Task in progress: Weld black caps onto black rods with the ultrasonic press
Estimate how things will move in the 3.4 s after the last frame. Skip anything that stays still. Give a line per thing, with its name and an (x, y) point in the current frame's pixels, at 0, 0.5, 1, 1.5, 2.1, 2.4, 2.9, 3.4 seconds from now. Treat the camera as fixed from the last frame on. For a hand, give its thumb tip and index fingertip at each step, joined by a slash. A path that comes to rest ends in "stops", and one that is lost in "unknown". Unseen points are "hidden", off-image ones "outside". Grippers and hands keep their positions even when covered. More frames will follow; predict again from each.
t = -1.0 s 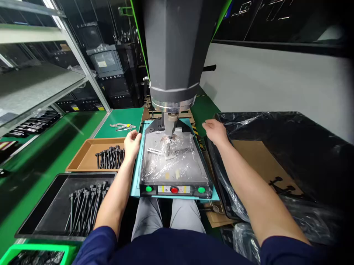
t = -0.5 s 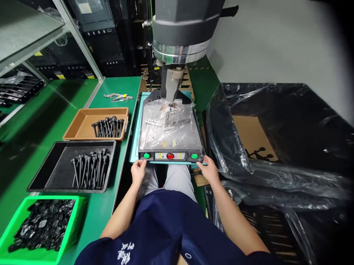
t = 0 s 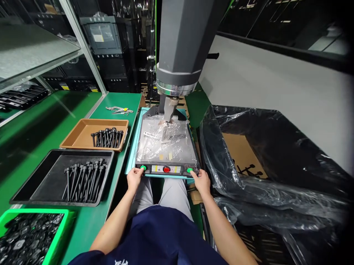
clear plastic film sheet: (165, 142) (165, 142) (162, 143) (161, 144) (160, 147) (161, 174) (161, 182) (161, 182)
left hand: (144, 168)/(141, 173) (145, 173)/(143, 176) (153, 165)/(153, 164) (137, 154)/(131, 151) (131, 161)/(131, 156) (134, 202)/(130, 192) (145, 208)/(143, 200) (138, 207)/(138, 201)
right hand: (191, 171)/(197, 171) (192, 174)/(197, 171) (182, 148)/(188, 142) (185, 155)/(188, 157) (182, 162)/(183, 164) (190, 184)/(192, 185) (194, 172)/(194, 171) (166, 124)/(166, 122)

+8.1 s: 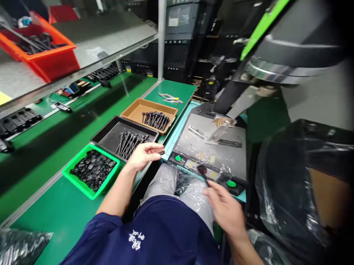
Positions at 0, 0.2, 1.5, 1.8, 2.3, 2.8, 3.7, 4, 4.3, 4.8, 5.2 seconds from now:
clear plastic film sheet: (191, 177) (191, 177) (191, 177) (191, 177) (191, 177) (191, 177) (202, 175) (198, 176) (198, 173) (209, 155) (213, 150)
black rod with cap: (206, 178) (189, 170) (215, 161) (222, 147) (218, 128) (215, 127) (218, 127) stops
small black cap: (163, 149) (188, 158) (227, 151) hidden hidden hidden hidden hidden hidden hidden hidden
left hand: (161, 158)/(160, 149) (186, 163)/(185, 157) (229, 156)/(224, 150) (237, 133)/(227, 131) (233, 120)/(230, 118) (231, 119)/(230, 119) (210, 154)/(213, 154) (209, 161)/(210, 160) (209, 163)/(211, 162) (211, 138)/(210, 135) (220, 132)/(223, 122)
right hand: (203, 186)/(201, 181) (196, 180)/(191, 174) (230, 171)/(226, 163) (239, 162)/(246, 154) (231, 186)/(232, 179) (233, 192)/(233, 185) (229, 178)/(239, 178) (223, 166)/(223, 169) (223, 155)/(222, 157) (243, 135)/(239, 136) (242, 126)/(234, 128)

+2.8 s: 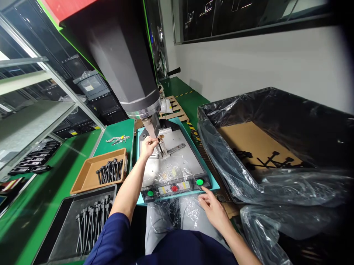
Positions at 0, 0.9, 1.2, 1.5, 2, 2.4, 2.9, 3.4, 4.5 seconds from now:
clear plastic film sheet: (171, 193) (179, 196) (177, 199) (174, 198) (168, 177) (166, 172) (165, 160) (160, 150) (163, 158)
left hand: (158, 141)/(158, 141) (166, 176)/(169, 174) (170, 181)/(172, 180) (170, 185)/(172, 182) (155, 164)/(156, 159) (155, 157)/(155, 146) (146, 139)/(143, 144) (139, 129)/(137, 132) (137, 183)/(135, 180)
right hand: (201, 198)/(200, 188) (194, 185)/(200, 177) (182, 178)/(185, 179) (175, 169)/(177, 170) (168, 151)/(170, 150) (161, 147)/(161, 149) (164, 132)/(167, 136) (162, 119)/(164, 122) (203, 180)/(209, 170)

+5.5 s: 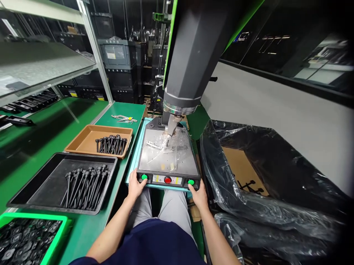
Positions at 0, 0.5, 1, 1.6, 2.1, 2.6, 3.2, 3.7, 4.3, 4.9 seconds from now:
clear plastic film sheet: (166, 149) (166, 149) (167, 153) (169, 161) (162, 177) (161, 183) (163, 181) (155, 182) stops
black rod with cap: (168, 140) (168, 140) (168, 140) (168, 140) (168, 140) (168, 140) (168, 140) (170, 138) (170, 143) (158, 173)
left hand: (145, 178)/(138, 168) (143, 174)/(137, 166) (157, 164)/(155, 161) (142, 180)/(137, 167) (138, 190)/(136, 180) (137, 196)/(134, 190) (139, 196)/(137, 188) (141, 197)/(142, 193) (152, 184)/(154, 181) (146, 188)/(152, 186)
right hand: (190, 184)/(199, 177) (198, 174)/(203, 172) (182, 148)/(181, 152) (190, 168)/(194, 171) (188, 200)/(188, 202) (185, 199)/(187, 199) (191, 175)/(190, 172) (171, 133)/(169, 132) (174, 134)/(173, 135) (162, 163)/(163, 159)

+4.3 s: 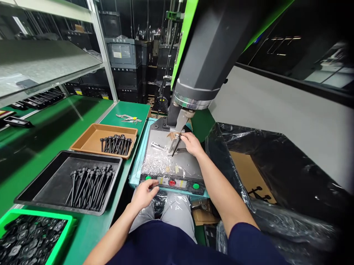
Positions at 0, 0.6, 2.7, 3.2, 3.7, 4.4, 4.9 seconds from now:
black rod with cap: (176, 145) (160, 179) hidden hidden hidden hidden hidden
black rod with cap: hidden hidden hidden hidden (185, 181) (173, 194) (174, 186)
small black cap: hidden hidden hidden (70, 206) (151, 170) (167, 179) (172, 179)
left hand: (157, 187)/(159, 183) (153, 191)/(158, 190) (39, 247)/(43, 242) (70, 207)/(62, 207) (151, 173)/(147, 171) (166, 180)/(166, 178) (171, 180)/(172, 177)
right hand: (182, 137)/(180, 137) (170, 167)/(170, 163) unknown

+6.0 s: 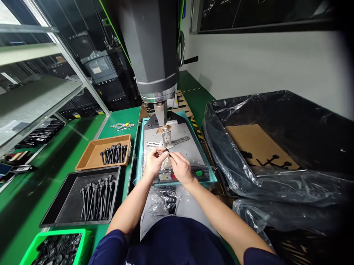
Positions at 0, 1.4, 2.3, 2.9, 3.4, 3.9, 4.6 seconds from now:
clear plastic film sheet: (165, 184) (165, 184) (175, 182) (171, 163) (167, 156) (166, 154) (169, 142)
black rod with cap: (170, 154) (165, 135) stops
left hand: (168, 152)/(165, 149) (156, 128)/(157, 126) (189, 166)/(188, 166) (160, 151)/(161, 138) (149, 135)/(156, 131) (151, 133)/(148, 127) (139, 115)/(135, 113)
right hand: (170, 157)/(165, 151) (194, 160)/(193, 155) unknown

